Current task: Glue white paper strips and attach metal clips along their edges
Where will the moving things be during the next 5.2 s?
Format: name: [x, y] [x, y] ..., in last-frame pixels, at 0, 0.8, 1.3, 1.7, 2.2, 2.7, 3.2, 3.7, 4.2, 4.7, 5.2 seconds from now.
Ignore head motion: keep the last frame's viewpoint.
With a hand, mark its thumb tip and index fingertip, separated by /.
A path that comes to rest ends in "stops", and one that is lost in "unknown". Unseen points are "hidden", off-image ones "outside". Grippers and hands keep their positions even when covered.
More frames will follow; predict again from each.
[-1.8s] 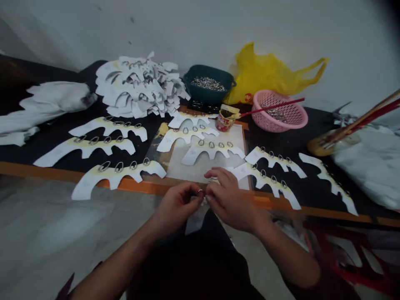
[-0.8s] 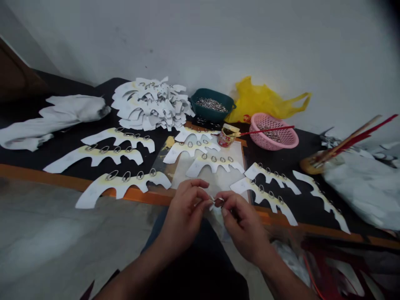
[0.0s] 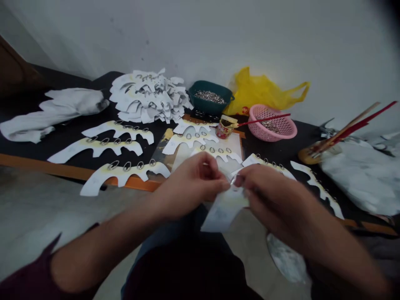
white paper strip with metal clips: [230, 200] [207, 188] [208, 190] [208, 191] [207, 190] [208, 191] [208, 189] [209, 194] [209, 189] [209, 191] [206, 188]
left hand: [229, 184]/[218, 177] [200, 181]/[202, 175] [203, 183]/[210, 182] [206, 185]/[210, 185] [205, 181]/[208, 183] [205, 180]/[208, 183] [206, 184]/[208, 184] [204, 188]/[209, 184] [208, 183]/[208, 185] [207, 184]/[208, 185] [202, 190]/[205, 190]
right hand: [245, 192]/[241, 197] [215, 183]/[210, 187] [215, 182]/[210, 186] [216, 179]/[213, 186] [214, 180]/[212, 186] [212, 181]/[211, 184] [215, 178]/[211, 183] [213, 181]/[211, 186] [222, 185]/[212, 187] [218, 189]/[209, 187] [215, 191]/[209, 189]

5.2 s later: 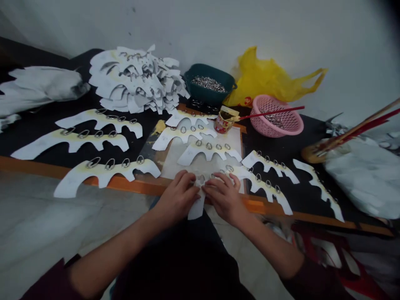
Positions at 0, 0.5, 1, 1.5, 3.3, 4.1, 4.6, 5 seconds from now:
white paper strip with metal clips: [201, 190] [200, 190] [204, 190] [208, 175] [202, 180] [199, 197] [207, 203] [205, 205]
left hand: [196, 193]/[199, 192] [196, 195]/[199, 190] [201, 187]/[192, 168] [181, 189]/[182, 171] [187, 194]/[206, 182] [214, 182]/[203, 182] [214, 191]/[207, 191] [215, 192]/[206, 192]
right hand: [211, 193]/[204, 191] [202, 181]/[201, 177] [202, 182]/[204, 180] [215, 169]/[218, 159] [228, 181]/[224, 186] [218, 189]/[212, 187] [217, 193]/[217, 183] [218, 195]/[216, 191]

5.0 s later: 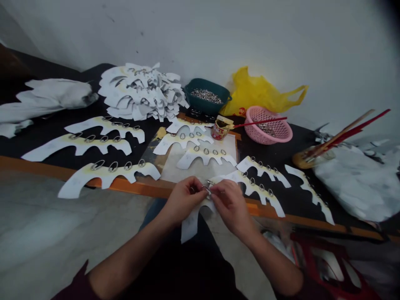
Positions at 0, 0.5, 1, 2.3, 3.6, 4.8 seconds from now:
white paper strip with metal clips: [201, 204] [206, 196] [207, 194] [211, 184] [210, 184] [217, 197]
left hand: [211, 192]/[203, 192] [208, 195]/[201, 196] [207, 196]/[201, 197] [210, 186]/[210, 189] [209, 188]/[207, 191] [209, 188]/[221, 166]
right hand: [214, 195]/[212, 192] [213, 196]/[213, 198] [214, 194]/[212, 197] [218, 188]/[218, 193] [216, 192]/[217, 198] [225, 193]/[228, 199]

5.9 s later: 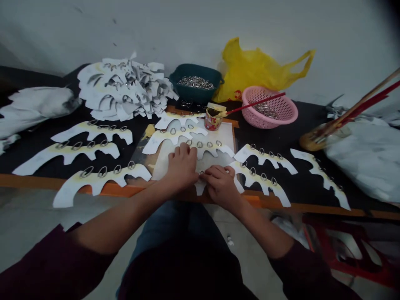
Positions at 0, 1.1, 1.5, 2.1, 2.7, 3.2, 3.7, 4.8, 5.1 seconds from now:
left hand: [194, 171]/[195, 156] [194, 181]/[203, 178] [193, 179]/[200, 182] [195, 183]/[201, 182] [194, 180]/[200, 183] [196, 185]/[202, 183] [199, 181]/[200, 185] [197, 187]/[198, 186] [194, 190]/[197, 187]

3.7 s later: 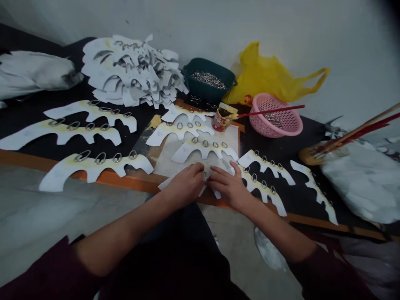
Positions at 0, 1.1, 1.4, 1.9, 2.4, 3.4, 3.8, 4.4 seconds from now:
white paper strip with metal clips: [204, 181] [205, 181] [203, 181] [195, 175] [191, 164] [198, 167] [198, 173] [192, 171]
left hand: [203, 181]/[202, 185] [200, 186]/[201, 185] [196, 189]/[199, 186] [198, 196]/[201, 185] [204, 181]/[201, 181] [204, 181]/[194, 170] [201, 177]/[188, 172] [198, 176]/[186, 171]
right hand: [218, 184]/[206, 185] [219, 184]/[211, 177] [215, 187]/[208, 181] [202, 177]/[201, 176] [204, 173]/[209, 165] [201, 171]/[200, 155] [210, 170]/[202, 157] [201, 178]/[207, 175]

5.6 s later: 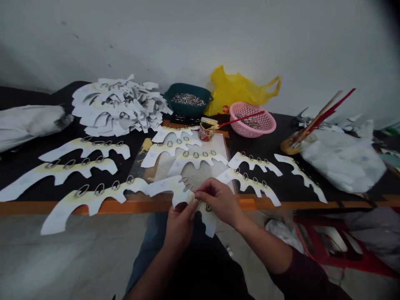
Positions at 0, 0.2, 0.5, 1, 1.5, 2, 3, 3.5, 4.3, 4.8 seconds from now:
white paper strip with metal clips: [186, 193] [189, 192] [198, 186] [199, 183] [205, 180] [211, 190] [207, 219] [201, 220] [198, 215] [200, 216]
left hand: [198, 201]/[194, 194] [202, 196]/[197, 187] [212, 193]/[210, 194] [212, 189]/[205, 181] [201, 198]/[196, 185] [221, 186]/[219, 183] [217, 192]/[213, 193] [212, 197]/[204, 193] [201, 195]/[189, 195] [203, 194]/[189, 196]
right hand: [195, 194]/[201, 193] [203, 193]/[203, 191] [213, 190]/[213, 191] [216, 189]/[209, 189] [222, 182]/[220, 185] [223, 184]/[221, 185] [220, 202]/[214, 202] [212, 203]/[206, 206] [210, 196]/[208, 188] [209, 196]/[208, 188]

